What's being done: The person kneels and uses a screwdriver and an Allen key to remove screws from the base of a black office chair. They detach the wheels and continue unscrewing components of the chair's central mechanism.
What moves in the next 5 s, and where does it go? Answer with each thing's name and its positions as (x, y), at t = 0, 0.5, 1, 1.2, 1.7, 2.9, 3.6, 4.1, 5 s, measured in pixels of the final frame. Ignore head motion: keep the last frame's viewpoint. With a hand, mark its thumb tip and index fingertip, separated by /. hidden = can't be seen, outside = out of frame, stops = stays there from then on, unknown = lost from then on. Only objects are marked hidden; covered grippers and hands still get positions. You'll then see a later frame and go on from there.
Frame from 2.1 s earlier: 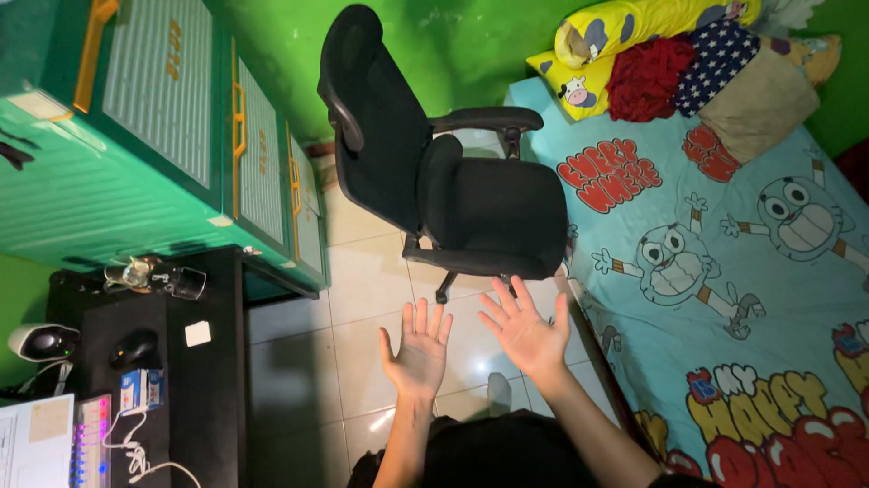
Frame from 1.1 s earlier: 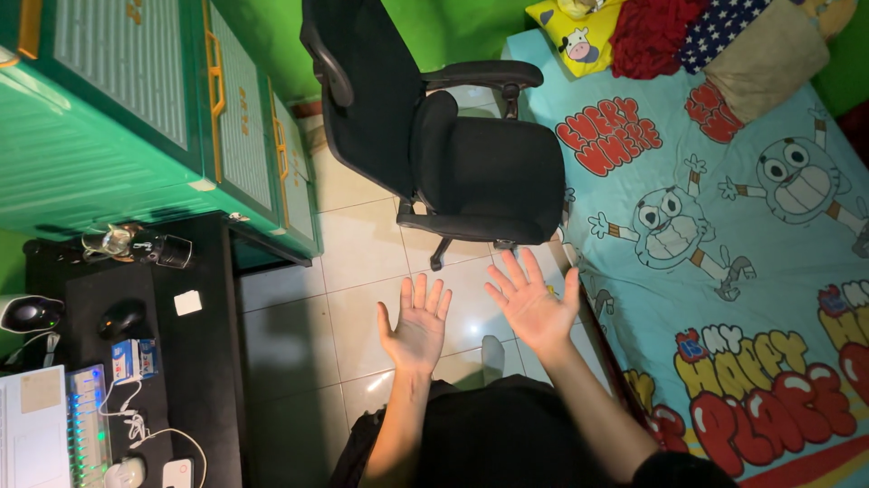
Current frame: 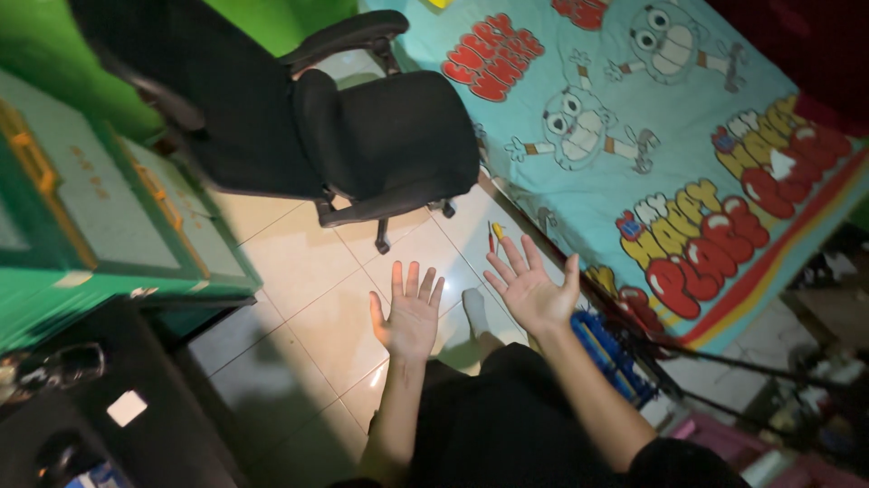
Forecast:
yellow-handled screwdriver: (497, 232) (497, 232) (497, 232) (497, 232) (497, 232) (497, 232) (540, 286) (538, 301) (518, 328)
left hand: (370, 293)/(399, 261) (421, 287)/(447, 260) (460, 274)/(485, 252) (454, 271)/(478, 253) (427, 304)/(450, 290) (457, 305)/(472, 296) (460, 297)/(475, 289) (480, 305)/(484, 294) (478, 297)/(479, 295)
right hand: (579, 252)/(522, 234) (656, 255)/(597, 236) (647, 232)/(597, 217) (607, 243)/(564, 229) (558, 295)/(524, 281) (533, 287)/(540, 284) (534, 288)/(542, 291) (553, 289)/(550, 278) (512, 327)/(503, 328)

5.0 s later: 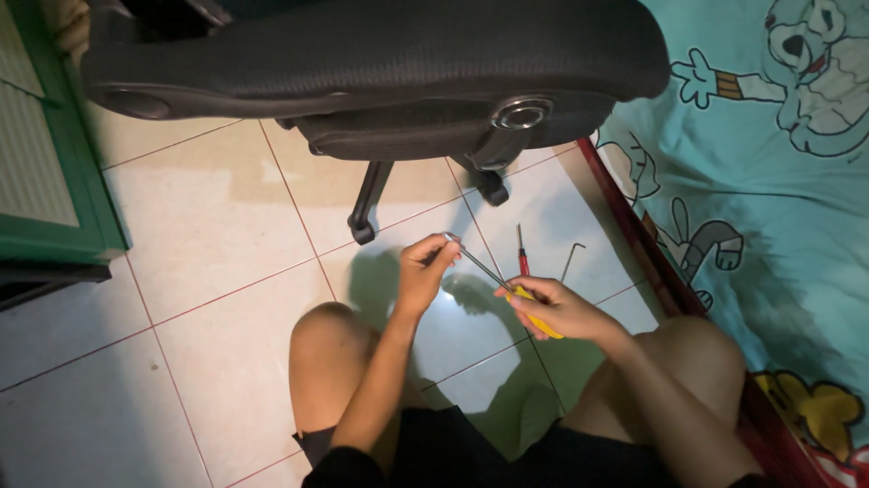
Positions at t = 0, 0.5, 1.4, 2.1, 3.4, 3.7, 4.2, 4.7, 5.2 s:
yellow-handled screwdriver: (513, 291) (547, 248) (533, 244) (534, 246) (595, 151) (574, 203) (572, 183) (584, 163) (565, 210)
left hand: (454, 246)/(457, 244) (462, 184)/(447, 167) (478, 160)/(476, 147) (464, 146)/(472, 151) (497, 151)/(499, 155) (489, 151)/(498, 153) (490, 148)/(497, 149) (496, 143)/(501, 142) (469, 183)/(493, 176)
right hand: (513, 300)/(498, 300) (539, 251)/(539, 245) (526, 246)/(528, 239) (529, 248)/(531, 240) (590, 149)/(604, 142) (567, 212)/(575, 201) (567, 184)/(569, 180) (572, 164)/(589, 159) (563, 215)/(568, 212)

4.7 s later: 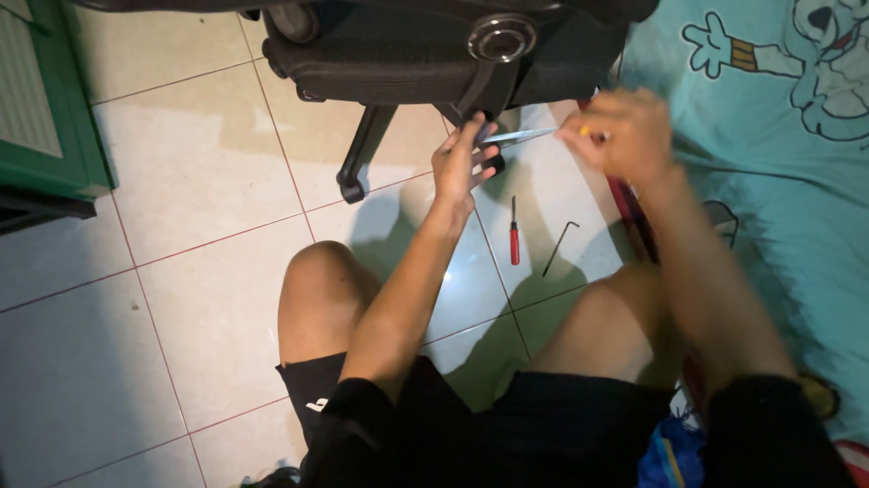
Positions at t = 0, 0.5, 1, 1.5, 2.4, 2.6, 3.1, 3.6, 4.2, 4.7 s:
yellow-handled screwdriver: (568, 131) (553, 185) (539, 187) (513, 191) (481, 130) (459, 135) (457, 182) (448, 196) (439, 190) (462, 150)
round black plastic cap: hidden (461, 180) (489, 193) (499, 188) (524, 240) (524, 240) (524, 240) hidden hidden hidden
left hand: (478, 118)/(484, 120) (455, 164)/(479, 156) (497, 195)/(485, 193) (506, 190)/(496, 189) (306, 28)/(306, 30) (260, 40)/(236, 28) (304, 63)/(308, 42) (334, 93)/(329, 70) (332, 97)/(331, 72) (328, 99)/(326, 72)
right hand: (556, 133)/(572, 127) (551, 190)/(556, 187) (533, 192)/(532, 190) (507, 195)/(512, 192) (479, 136)/(469, 129) (460, 148)/(442, 131) (450, 202)/(430, 157) (436, 212)/(427, 168) (427, 207)/(418, 164) (457, 164)/(427, 131)

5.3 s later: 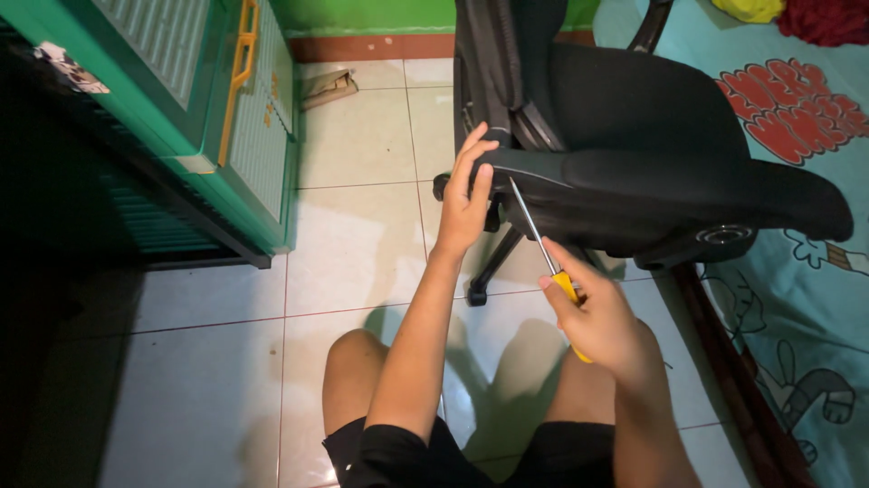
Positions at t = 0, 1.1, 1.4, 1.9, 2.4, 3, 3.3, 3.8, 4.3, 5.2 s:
yellow-handled screwdriver: (558, 275) (569, 261) (612, 241) (562, 275) (595, 266) (603, 235) (585, 290) (549, 289) (556, 281) (569, 281)
left hand: (491, 166)/(496, 142) (499, 189)/(499, 138) (500, 187)/(502, 139) (504, 184)/(502, 136) (505, 184)/(506, 140) (507, 176)/(502, 137) (504, 178)/(503, 140) (501, 178)/(498, 142) (502, 175)/(497, 137) (510, 180)/(503, 142)
right hand: (543, 286)/(543, 244) (566, 278)/(561, 229) (597, 255)/(581, 214) (551, 286)/(557, 237) (583, 283)/(575, 235) (598, 248)/(572, 211) (572, 306)/(565, 257) (534, 295)/(536, 252) (541, 288)/(542, 243) (557, 288)/(553, 243)

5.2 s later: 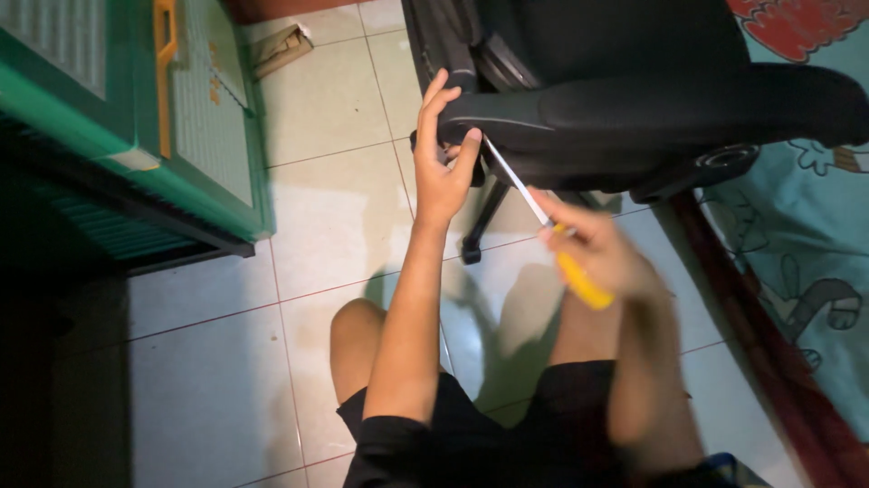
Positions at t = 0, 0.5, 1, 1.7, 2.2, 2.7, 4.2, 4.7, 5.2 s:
yellow-handled screwdriver: (551, 226) (553, 235) (597, 186) (540, 248) (567, 240) (609, 189) (585, 211) (632, 218) (649, 250)
round black plastic cap: (457, 128) (457, 128) (457, 128) (457, 128) (457, 128) (457, 128) (435, 166) (536, 222) (581, 246)
left hand: (474, 133)/(459, 92) (474, 132)/(456, 89) (464, 143)/(461, 88) (468, 133)/(462, 99) (482, 133)/(474, 100) (490, 136)/(476, 100) (442, 152)/(441, 127) (527, 198)/(540, 175) (588, 262)/(581, 251)
right hand: (540, 236)/(529, 191) (538, 243)/(528, 200) (591, 201)/(561, 165) (522, 256)/(524, 210) (551, 254)/(548, 204) (596, 203)/(572, 170) (583, 225)/(554, 196) (622, 230)/(615, 226) (646, 254)/(640, 252)

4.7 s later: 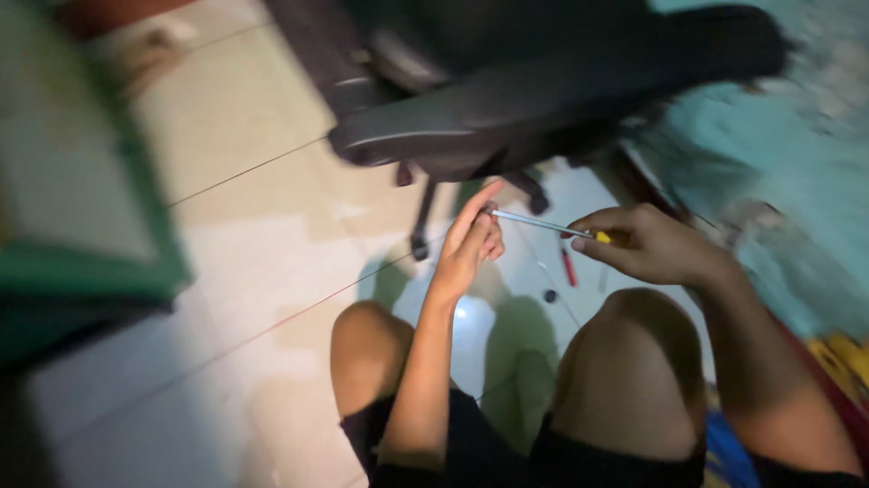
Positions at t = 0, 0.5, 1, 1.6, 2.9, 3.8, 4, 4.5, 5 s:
yellow-handled screwdriver: (593, 236) (611, 245) (584, 277) (582, 272) (486, 397) hidden hidden hidden hidden
round black plastic cap: (550, 296) (550, 296) (550, 296) (550, 296) (498, 312) (352, 450) (312, 469) (292, 468) (307, 460)
round black plastic cap: (488, 237) (540, 252) (541, 252) (538, 249) (404, 384) outside outside outside outside
left hand: (482, 220)/(494, 191) (552, 259)/(544, 248) (546, 256)/(541, 245) (544, 257)/(535, 243) (427, 384)/(396, 373) outside outside outside outside
right hand: (583, 251)/(576, 244) (608, 250)/(602, 247) (577, 273)/(583, 266) (572, 270)/(581, 258) (460, 368)/(440, 334) outside outside outside outside

